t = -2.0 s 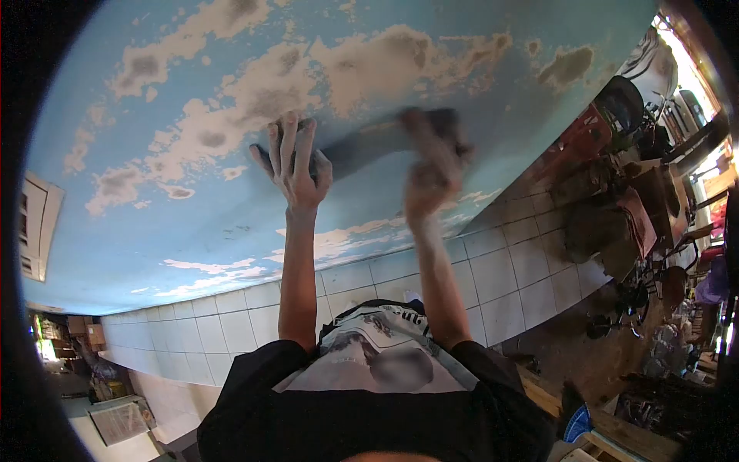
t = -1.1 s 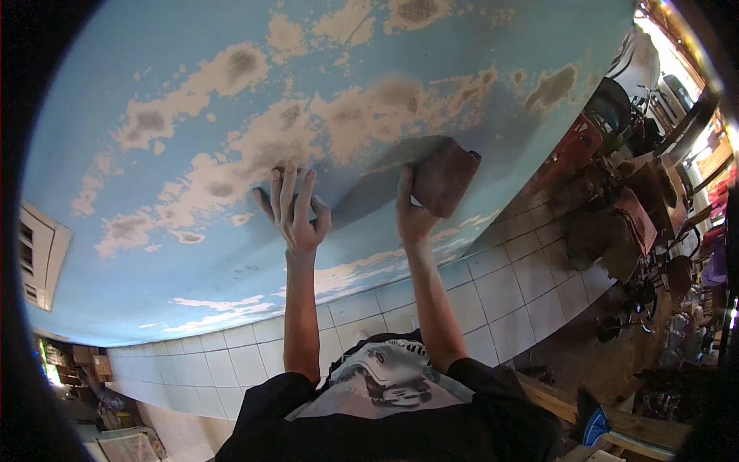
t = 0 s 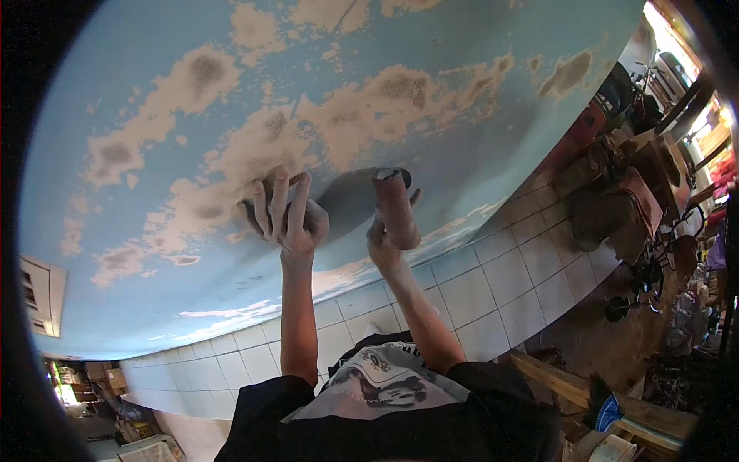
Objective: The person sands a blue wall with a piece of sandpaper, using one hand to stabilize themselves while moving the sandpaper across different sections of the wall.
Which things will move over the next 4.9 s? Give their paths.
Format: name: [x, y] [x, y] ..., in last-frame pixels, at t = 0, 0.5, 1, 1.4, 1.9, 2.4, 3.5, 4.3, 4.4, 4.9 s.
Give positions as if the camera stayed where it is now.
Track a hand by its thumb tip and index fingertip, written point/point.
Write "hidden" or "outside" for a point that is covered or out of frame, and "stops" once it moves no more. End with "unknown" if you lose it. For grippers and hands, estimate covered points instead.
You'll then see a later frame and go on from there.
folded reddish-brown sandpaper: [396, 208] [458, 160] [487, 165] [432, 171] [379, 208] [384, 181] [376, 204] [488, 154] [526, 138] [483, 159]
left hand: [301, 201]/[304, 174] [318, 191]/[349, 172] [325, 181]/[344, 157] [322, 182]/[346, 161] [324, 182]/[345, 159] [305, 144]/[361, 114] [313, 135]/[366, 94] [303, 129]/[367, 93] [303, 128]/[365, 91] [300, 124]/[358, 92]
right hand: [380, 198]/[401, 176] [419, 182]/[432, 161] [430, 180]/[435, 165] [414, 186]/[428, 161] [359, 208]/[380, 181] [351, 197]/[374, 167] [365, 208]/[384, 177] [476, 156]/[501, 135] [490, 142]/[518, 128] [460, 151]/[493, 130]

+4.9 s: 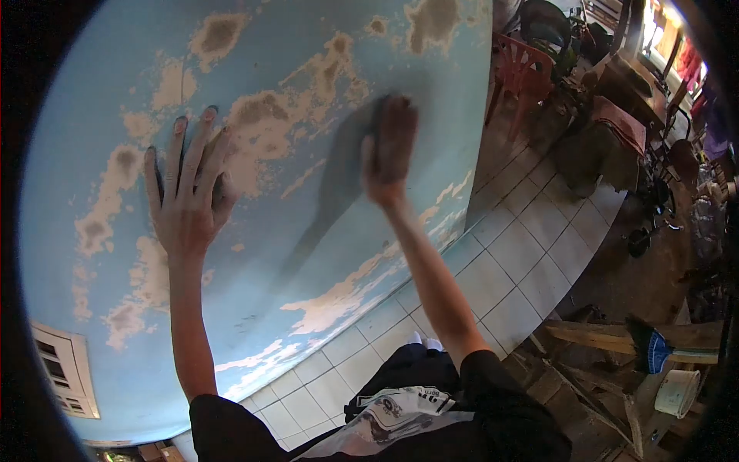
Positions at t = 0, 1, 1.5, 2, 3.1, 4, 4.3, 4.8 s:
folded reddish-brown sandpaper: [395, 137] [376, 171] [366, 183] [379, 165] [375, 174] [395, 141] [385, 157] [395, 141]
left hand: [208, 171]/[228, 130] [257, 173]/[275, 152] [260, 171]/[285, 143] [274, 162]/[302, 137] [280, 160]/[300, 139] [275, 156]/[296, 139] [273, 157]/[296, 140] [268, 162]/[292, 142]
right hand: [369, 139]/[393, 107] [364, 168]/[379, 136] [363, 177]/[365, 152] [370, 173]/[376, 137] [354, 175]/[375, 145] [384, 167]/[380, 127] [381, 172]/[376, 132] [381, 174]/[377, 133]

